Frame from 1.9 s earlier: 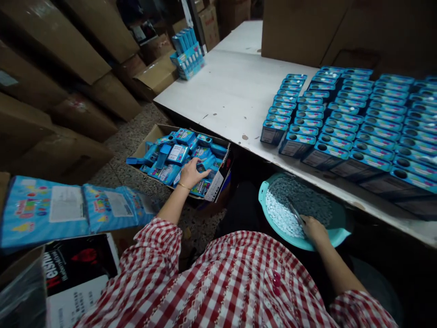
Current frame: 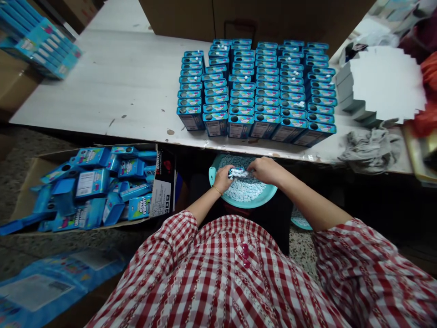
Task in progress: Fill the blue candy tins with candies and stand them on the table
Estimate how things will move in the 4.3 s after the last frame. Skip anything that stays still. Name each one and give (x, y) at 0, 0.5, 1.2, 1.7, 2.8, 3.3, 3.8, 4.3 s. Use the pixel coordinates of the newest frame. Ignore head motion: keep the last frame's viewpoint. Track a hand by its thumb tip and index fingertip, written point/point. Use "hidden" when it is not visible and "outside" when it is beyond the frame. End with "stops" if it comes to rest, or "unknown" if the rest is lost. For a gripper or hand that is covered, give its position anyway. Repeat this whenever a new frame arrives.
blue candy tin: (236, 173) (232, 171) (216, 169) (232, 171) (219, 170) (227, 171) (232, 173) (225, 171)
narrow clear scoop: (241, 173) (255, 170) (239, 184) (244, 176) (241, 185) (246, 175) (241, 173) (250, 177)
left hand: (234, 178)/(236, 169) (233, 176)/(230, 167) (218, 171)/(211, 165) (231, 176)/(230, 167) (222, 174)/(216, 166) (228, 175)/(226, 166) (231, 177)/(230, 168) (227, 176)/(223, 168)
right hand: (255, 172)/(249, 172) (268, 174)/(260, 173) (252, 188)/(243, 186) (259, 178)/(251, 180) (247, 187)/(241, 187) (258, 179)/(250, 180) (254, 174)/(251, 176) (260, 181)/(256, 180)

